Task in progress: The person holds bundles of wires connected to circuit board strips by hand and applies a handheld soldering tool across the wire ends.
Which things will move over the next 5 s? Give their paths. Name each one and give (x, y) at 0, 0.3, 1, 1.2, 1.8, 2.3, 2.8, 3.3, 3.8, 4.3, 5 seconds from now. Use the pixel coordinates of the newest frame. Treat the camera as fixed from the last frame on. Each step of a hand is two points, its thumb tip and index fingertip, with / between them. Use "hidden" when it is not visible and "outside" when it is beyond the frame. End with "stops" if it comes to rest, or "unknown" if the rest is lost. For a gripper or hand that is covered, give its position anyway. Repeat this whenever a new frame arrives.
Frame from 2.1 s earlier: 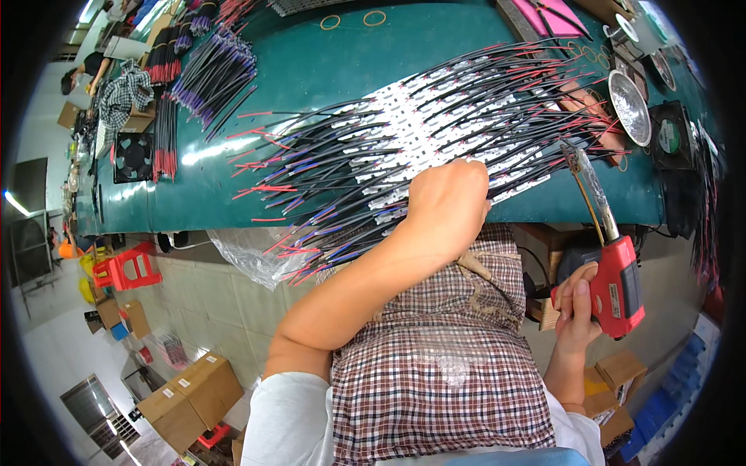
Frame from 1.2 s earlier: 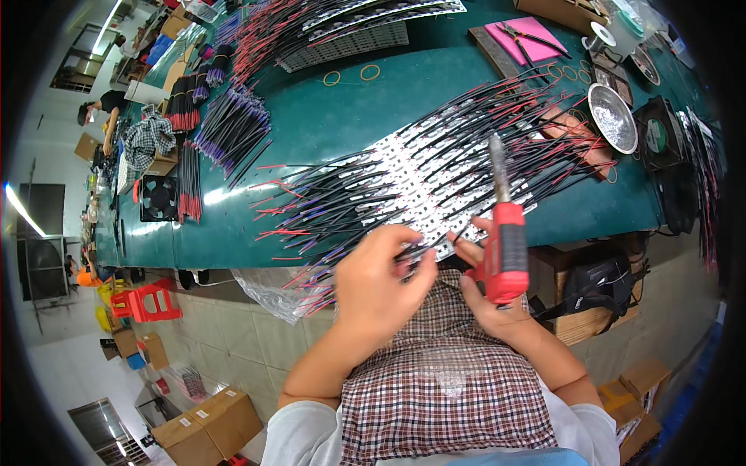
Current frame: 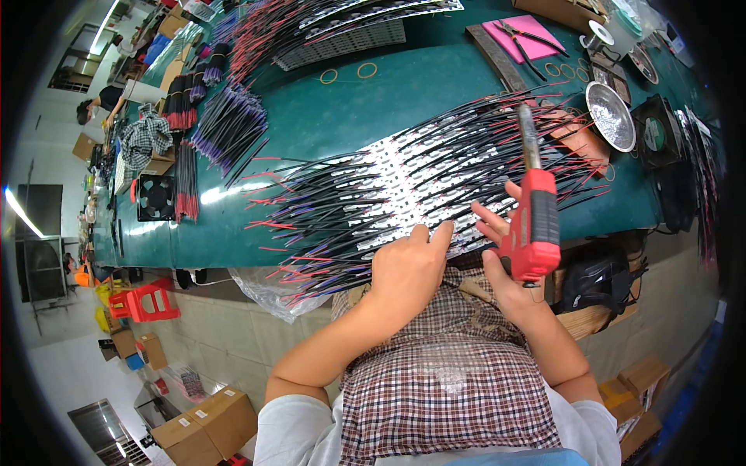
red soldering gun: (537, 210) (551, 217) (561, 222) (558, 222) (563, 212) (568, 201) (580, 196) (578, 193) (576, 191) (576, 186) (572, 182)
left hand: (435, 256)/(447, 222) (437, 266)/(433, 215) (437, 241)/(427, 197) (443, 237)/(424, 191) (445, 214)/(426, 214) (437, 261)/(409, 219) (425, 214)/(421, 185) (422, 207)/(393, 167) (427, 190)/(413, 182) (419, 181)/(400, 143) (417, 165)/(392, 138)
right hand: (488, 251)/(522, 188) (499, 249)/(535, 192) (503, 250)/(536, 194) (499, 250)/(532, 191) (505, 242)/(537, 183) (509, 232)/(536, 177) (522, 224)/(549, 173) (519, 224)/(546, 172) (521, 227)/(541, 173) (518, 222)/(541, 169) (515, 220)/(538, 167)

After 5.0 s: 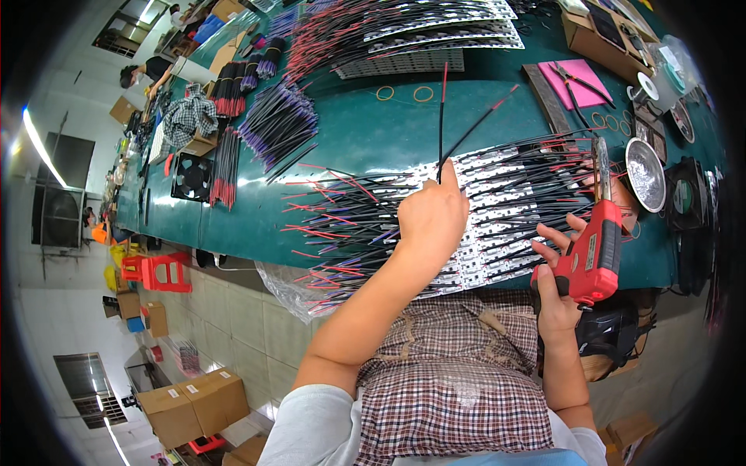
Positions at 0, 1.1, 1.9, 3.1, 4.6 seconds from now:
red soldering gun: (600, 238) (611, 240) (596, 235) (535, 237) (540, 247)
few loose black wires: hidden (392, 224) (421, 163) (441, 163) (449, 163)
left hand: (461, 195)/(441, 165) (395, 226)/(369, 192) (432, 168)/(427, 168) (433, 175)/(426, 174) (437, 177)/(430, 175)
right hand: (543, 265)/(573, 219) (554, 268)/(584, 220) (547, 279)/(574, 227) (508, 274)/(514, 252) (512, 282)/(516, 268)

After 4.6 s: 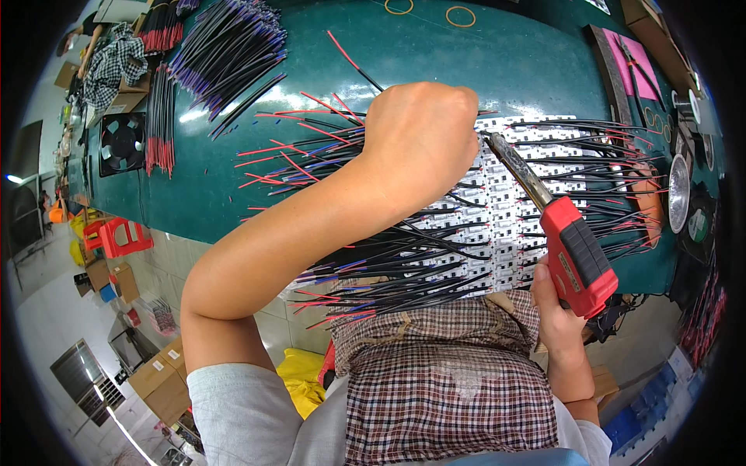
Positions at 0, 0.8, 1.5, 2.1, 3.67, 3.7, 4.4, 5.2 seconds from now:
red soldering gun: (570, 236) (575, 233) (596, 245) (593, 264) (575, 259) (575, 259) (589, 267) (597, 281)
few loose black wires: (480, 113) (485, 118) (487, 115) (489, 139) hidden hidden hidden (494, 161)
left hand: (460, 128)/(450, 123) (463, 131)/(452, 128) (466, 131)/(453, 127) (479, 135)/(470, 130) (469, 147)/(458, 145) (470, 147)/(458, 146) (473, 151)/(459, 150) (486, 172)/(485, 157)
right hand: (534, 271)/(538, 253) (541, 265)/(548, 249) (555, 271)/(563, 252) (552, 288)/(561, 267) (542, 285)/(547, 273) (541, 285)/(546, 273) (549, 290)/(557, 271) (555, 302)/(562, 285)

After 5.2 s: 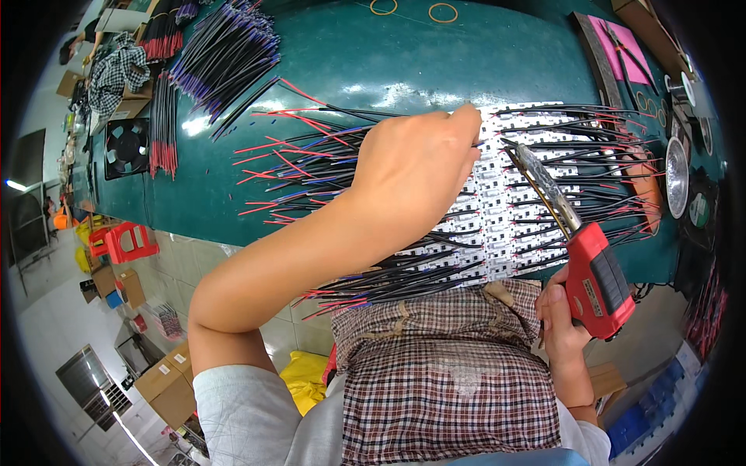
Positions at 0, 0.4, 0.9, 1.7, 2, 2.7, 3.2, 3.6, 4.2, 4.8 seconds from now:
red soldering gun: (593, 262) (575, 266) (566, 260) (568, 258) (567, 263) (562, 263) (567, 263) (561, 263) (564, 261) (569, 264)
left hand: (468, 154)/(466, 140) (465, 158)/(456, 154) (459, 155)/(451, 154) (462, 152)/(451, 154) (457, 150)/(448, 149) (463, 154)/(450, 156) (461, 159)/(454, 160) (462, 154)/(451, 158) stops
right hand: (551, 285)/(557, 267) (536, 291)/(544, 269) (529, 289)/(537, 269) (531, 286)/(542, 259) (525, 296)/(530, 274) (526, 292)/(529, 278) (528, 290)/(533, 276) (525, 290)/(532, 275) (529, 289)/(534, 272) (535, 288)/(545, 266)

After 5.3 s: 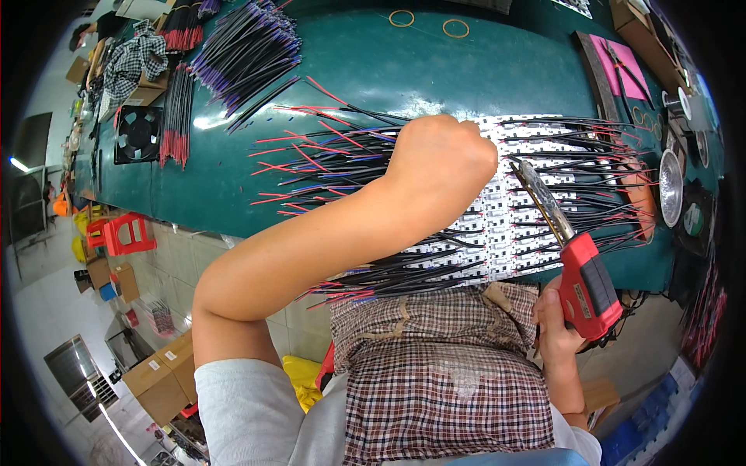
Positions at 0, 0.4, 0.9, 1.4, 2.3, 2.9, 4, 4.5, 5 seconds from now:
red soldering gun: (584, 269) (595, 267) (589, 257) (583, 250) (582, 254) (570, 269) (552, 269) (562, 276) (558, 272)
bundle of black wires with purple tips: hidden hidden (269, 77) (269, 78) (214, 88) (456, 175) (445, 165) stops
left hand: (464, 164)/(460, 164) (435, 119)/(435, 115) (271, 93)/(267, 71) (288, 93)/(271, 73) (220, 79)/(230, 79) (467, 188)/(456, 171) (465, 177)/(449, 163) stops
right hand: (546, 290)/(552, 277) (558, 286)/(568, 270) (558, 279)/(565, 264) (553, 275)/(561, 263) (552, 278)/(562, 265) (536, 291)/(541, 282) (518, 292)/(522, 280) stops

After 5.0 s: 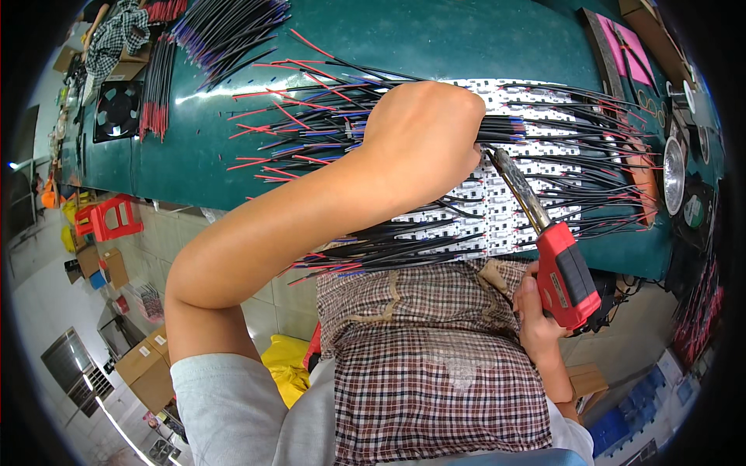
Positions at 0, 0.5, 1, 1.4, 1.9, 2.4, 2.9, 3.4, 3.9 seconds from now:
red soldering gun: (562, 259) (560, 259) (577, 270) (581, 280) (564, 278) (558, 272) (560, 277) (557, 278) (554, 279)
bundle of black wires with purple tips: (445, 129) (450, 132) (447, 130) (445, 110) (440, 150) (448, 150) (451, 148) (446, 138) (452, 143)
left hand: (465, 145)/(449, 131) (465, 146)/(453, 130) (477, 144)/(464, 116) (485, 110)/(472, 87) (468, 164)/(453, 148) (467, 164)/(455, 150) (469, 163)/(457, 147) (471, 151)/(457, 136) (471, 160)/(459, 143)
right hand: (524, 279)/(529, 267) (521, 280)/(527, 268) (533, 288)/(535, 281) (539, 295)/(541, 285) (526, 295)/(530, 284) (520, 290)/(524, 277) (520, 297)/(523, 283) (514, 299)/(519, 286) (514, 298)/(520, 289)

